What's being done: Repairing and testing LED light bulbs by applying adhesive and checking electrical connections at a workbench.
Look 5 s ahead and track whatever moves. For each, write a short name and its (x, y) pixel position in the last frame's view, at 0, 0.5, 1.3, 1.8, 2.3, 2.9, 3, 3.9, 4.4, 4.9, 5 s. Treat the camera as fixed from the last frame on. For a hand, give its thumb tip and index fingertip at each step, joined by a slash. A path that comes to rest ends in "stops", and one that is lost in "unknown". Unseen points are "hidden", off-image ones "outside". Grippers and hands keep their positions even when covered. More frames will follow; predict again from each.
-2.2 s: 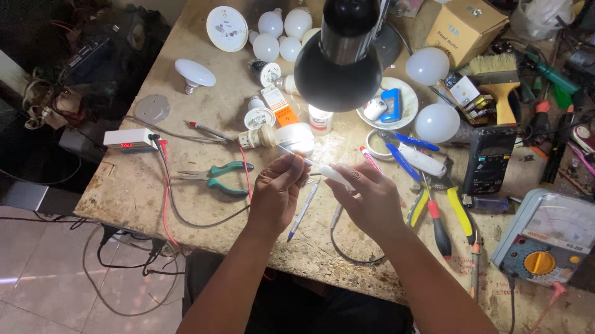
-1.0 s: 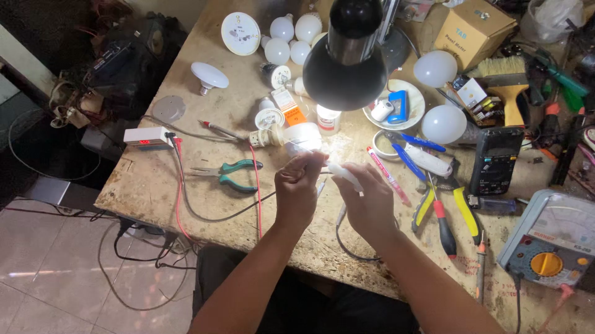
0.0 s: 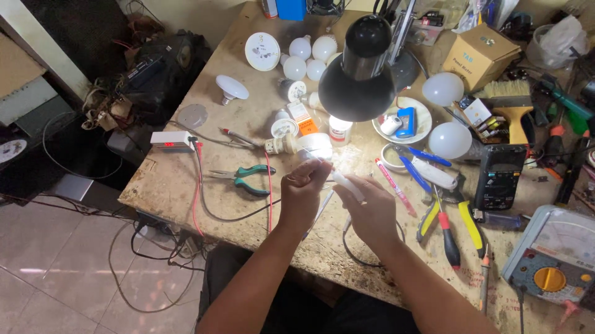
small white glue bottle with thin nozzle: (349, 186) (338, 194) (370, 169) (426, 155) (424, 161) (415, 159) (415, 161) (352, 165) (352, 168) (424, 157) (424, 161)
large white faceted LED bulb: (315, 148) (315, 148) (315, 148) (318, 148) (321, 149) (323, 147) (322, 146) (327, 137) (327, 137) (327, 137) (331, 142)
left hand: (331, 165)/(332, 170) (319, 158)/(321, 152) (259, 139)/(259, 129) (322, 176)/(324, 130) (326, 173)/(323, 130) (329, 168)/(325, 130) (329, 167)/(324, 129) (329, 154)/(333, 149) (324, 155)/(329, 155) (333, 156)/(320, 119) (337, 160)/(326, 124)
right hand: (340, 186)/(342, 176) (336, 185)/(328, 187) (360, 169)/(362, 163) (409, 157)/(417, 148) (414, 166)/(425, 156) (406, 162)/(416, 152) (405, 164)/(416, 155) (351, 175)/(355, 163) (352, 175)/(348, 178) (411, 160)/(413, 156) (414, 161)/(417, 155)

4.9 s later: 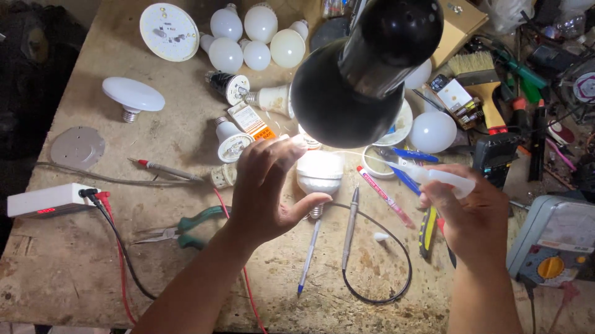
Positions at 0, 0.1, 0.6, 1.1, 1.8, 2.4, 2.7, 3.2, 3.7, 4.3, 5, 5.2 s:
small white glue bottle with thin nozzle: (443, 180) (445, 186) (450, 191) (447, 184) (446, 185) (445, 185) (446, 185) (448, 187) (448, 188) (442, 191) stops
large white faceted LED bulb: (319, 175) (319, 176) (308, 177) (306, 176) (305, 175) stops
left hand: (329, 200)/(303, 150) (331, 199)/(308, 151) (322, 194)/(304, 155) (313, 194)/(302, 157) (311, 195)/(298, 158) (309, 195)/(294, 159) (309, 195)/(294, 159) (307, 194)/(292, 158) (311, 194)/(296, 156) (308, 194)/(306, 154) stops
right hand: (427, 185)/(426, 177) (432, 188)/(432, 177) (436, 192)/(440, 184) (439, 187)/(438, 183) (437, 187)/(438, 182) (436, 187)/(438, 182) (438, 188)/(440, 184) (440, 189)/(443, 184) (438, 189)/(435, 191) (431, 192)/(431, 192) stops

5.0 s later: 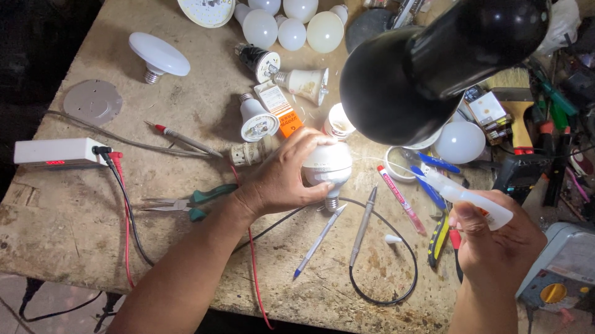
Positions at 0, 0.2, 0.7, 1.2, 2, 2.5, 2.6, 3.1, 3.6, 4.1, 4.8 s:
small white glue bottle with thin nozzle: (478, 205) (478, 204) (475, 205) (472, 202) (471, 201) (470, 200) (472, 200) (469, 196) (477, 193) (508, 169) (465, 112)
right hand: (463, 202)/(461, 202) (464, 203)/(461, 200) (461, 203)/(458, 200) (460, 201)/(458, 199) (457, 200)/(456, 198) (457, 199)/(454, 199) (458, 199)/(455, 198) (457, 195)/(454, 196) (473, 189)/(469, 190) (501, 169)/(504, 165) (450, 113)/(467, 110)

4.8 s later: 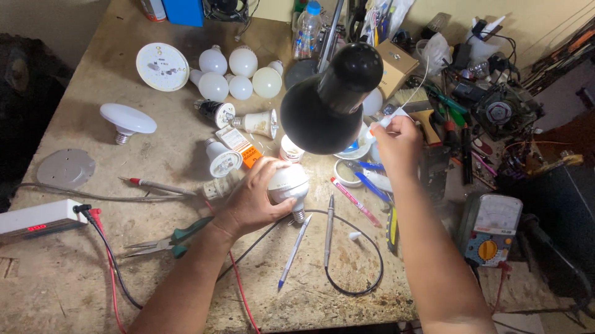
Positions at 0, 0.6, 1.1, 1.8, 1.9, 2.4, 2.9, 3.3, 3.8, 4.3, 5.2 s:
small white glue bottle with thin nozzle: (383, 124) (367, 126) (367, 126) (367, 125) (368, 123) (361, 132) (364, 131) (367, 164) (328, 214) (320, 210) (317, 207)
left hand: (293, 202)/(291, 165) (294, 202)/(292, 165) (303, 209)/(299, 166) (302, 210)/(297, 167) (302, 210)/(297, 166) (300, 210)/(296, 168) (302, 210)/(297, 166) (317, 205)/(312, 176) (329, 218)/(337, 215) (326, 214)/(328, 209) (324, 209)/(324, 205)
right hand: (374, 126)/(385, 123) (375, 139)/(387, 133) (349, 174)/(350, 162) (377, 110)/(378, 114) (377, 109)/(379, 111) (371, 122)/(369, 125) (374, 111)/(369, 120) (390, 145)/(385, 146) (347, 187)/(339, 181) (346, 189)/(342, 189) (353, 235)/(349, 228)

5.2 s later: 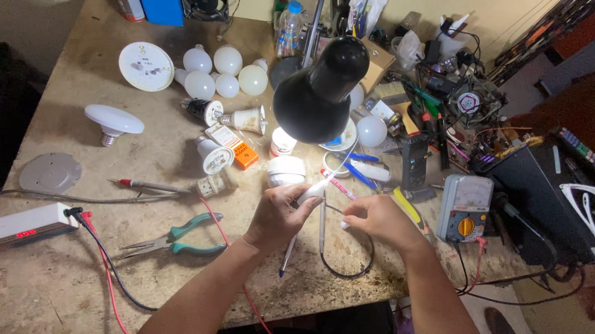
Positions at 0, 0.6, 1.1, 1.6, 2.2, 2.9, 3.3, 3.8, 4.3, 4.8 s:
small white glue bottle with thin nozzle: (312, 193) (317, 200) (354, 127) (350, 129) (350, 129) (354, 124) (353, 125) (349, 129) stops
large white faceted LED bulb: (286, 173) (286, 173) (286, 173) (289, 184) (290, 182) (289, 183) (287, 182) (288, 182) (300, 189) (309, 186)
small white glue cap: (345, 224) (298, 160) (298, 160) (298, 160) (320, 155) hidden hidden hidden hidden hidden
left hand: (318, 196)/(318, 192) (323, 205)/(322, 198) (309, 187)/(306, 181) (291, 172)/(286, 172) (278, 163)/(274, 156) (279, 166)/(275, 160) (277, 167)/(272, 158) (297, 202)/(289, 158) (301, 207)/(311, 165) (299, 210)/(294, 175)
right hand: (346, 220)/(342, 214) (341, 192)/(335, 184) (366, 115)/(366, 118) (347, 153)/(348, 153) (310, 177)/(311, 172) (367, 113)/(363, 121) (364, 113)/(359, 122) (346, 154)/(343, 146) (313, 182)/(309, 172) (318, 193)/(321, 167)

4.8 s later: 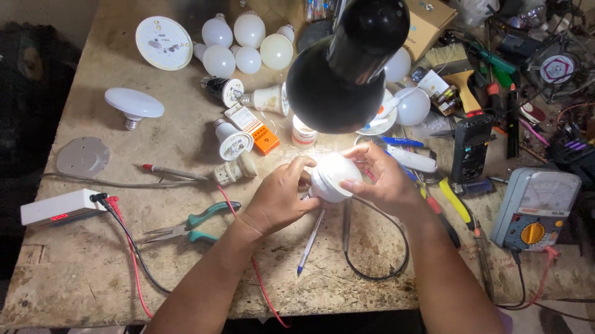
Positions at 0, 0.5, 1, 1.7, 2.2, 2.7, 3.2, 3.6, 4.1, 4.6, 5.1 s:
large white faceted LED bulb: (333, 177) (341, 166) (331, 169) (330, 166) (333, 166) (332, 164) (332, 166) (336, 170) (346, 160) (342, 163) (340, 163)
beige corded lamp socket: (234, 171) (242, 176) (277, 169) (294, 163) (295, 164) (294, 164) (292, 167) stops
left hand: (320, 204)/(315, 166) (267, 196)/(248, 160) (268, 180)/(273, 163) (288, 173)/(292, 158) (289, 175)/(292, 158) (290, 177)/(294, 158) (290, 180)/(294, 160) (290, 180)/(292, 160) (287, 178)/(291, 163) (289, 178)/(292, 164) (293, 184)/(294, 161)
right hand: (340, 188)/(346, 157) (357, 178)/(358, 136) (344, 188)/(346, 140) (358, 156)/(347, 134) (362, 157)/(351, 152) (357, 159)/(348, 151) (361, 163)/(353, 149) (346, 190)/(344, 140) (402, 168)/(384, 144) (368, 180)/(375, 142) (368, 181)/(371, 133)

